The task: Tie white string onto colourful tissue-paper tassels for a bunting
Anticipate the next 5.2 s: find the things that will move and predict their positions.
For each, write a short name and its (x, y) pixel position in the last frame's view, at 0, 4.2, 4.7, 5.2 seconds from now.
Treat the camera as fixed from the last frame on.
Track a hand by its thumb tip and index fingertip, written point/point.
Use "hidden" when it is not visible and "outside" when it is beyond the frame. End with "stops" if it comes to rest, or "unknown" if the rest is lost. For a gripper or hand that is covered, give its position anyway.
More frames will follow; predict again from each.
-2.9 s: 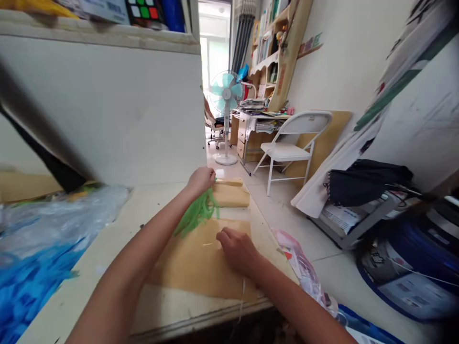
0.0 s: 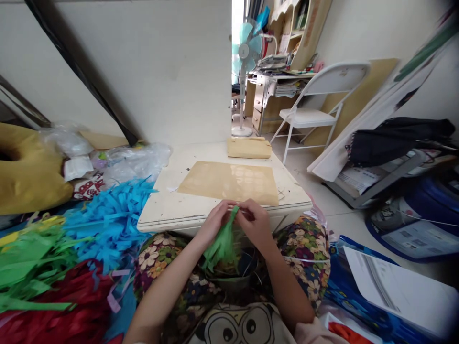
green tissue-paper tassel: (223, 244) (238, 266) stops
long white string: (240, 210) (196, 297) (218, 278) (230, 286)
right hand: (237, 209)/(233, 209) (216, 231)/(223, 243) (225, 244)/(232, 256) (221, 241)/(221, 248)

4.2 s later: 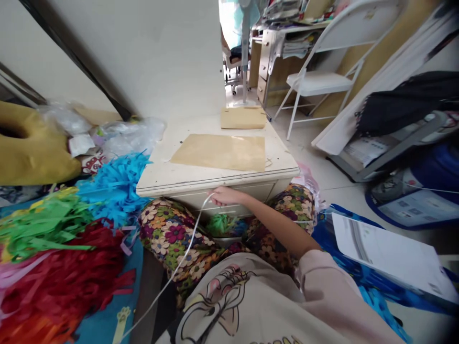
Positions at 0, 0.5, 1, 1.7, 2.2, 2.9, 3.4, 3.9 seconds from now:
long white string: (191, 245) (211, 234) (216, 235) (193, 229) (182, 239) (211, 239) (227, 224) (216, 237)
right hand: (208, 196)/(215, 206) (218, 208)/(224, 218) (211, 203)/(211, 209) (214, 220)/(215, 222) (221, 226)/(223, 226) (218, 224)/(216, 224) (223, 216)/(216, 215) (218, 215)/(217, 214)

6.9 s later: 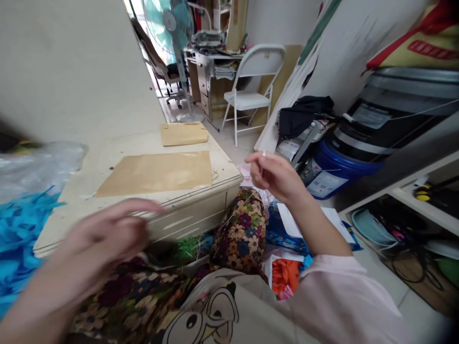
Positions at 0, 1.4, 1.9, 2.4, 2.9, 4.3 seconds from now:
long white string: (204, 225) (221, 196) (182, 230) (163, 225) (168, 251) (157, 227)
left hand: (131, 221)/(157, 210) (174, 231)/(170, 241) (153, 219)/(166, 209) (157, 210)/(162, 205) (171, 216)/(175, 219) (144, 223)/(155, 224)
right hand: (259, 158)/(247, 162) (304, 95)/(301, 105) (213, 170)/(202, 169) (172, 203)/(162, 196) (159, 201)/(154, 191) (158, 201)/(162, 199)

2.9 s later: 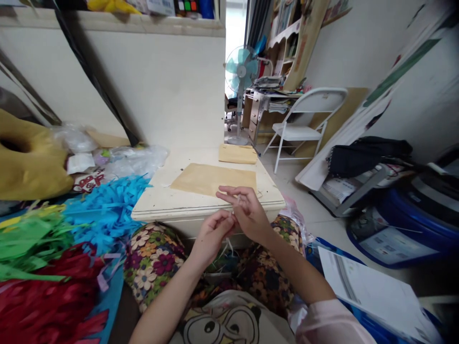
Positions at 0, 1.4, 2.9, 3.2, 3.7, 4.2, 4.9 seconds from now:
long white string: (229, 244) (221, 222) (214, 227) (215, 227) (212, 228) (216, 229) (220, 244)
left hand: (234, 217)/(233, 221) (212, 216)/(218, 220) (212, 209)/(211, 208) (209, 209)/(208, 207) (212, 212)/(212, 209) (216, 220)/(216, 220) (222, 235)/(222, 234)
right hand: (234, 202)/(232, 195) (228, 203)/(229, 202) (214, 211)/(213, 214) (215, 210)/(215, 214) (213, 213)/(214, 216) (211, 224)/(216, 225) (218, 237)/(221, 237)

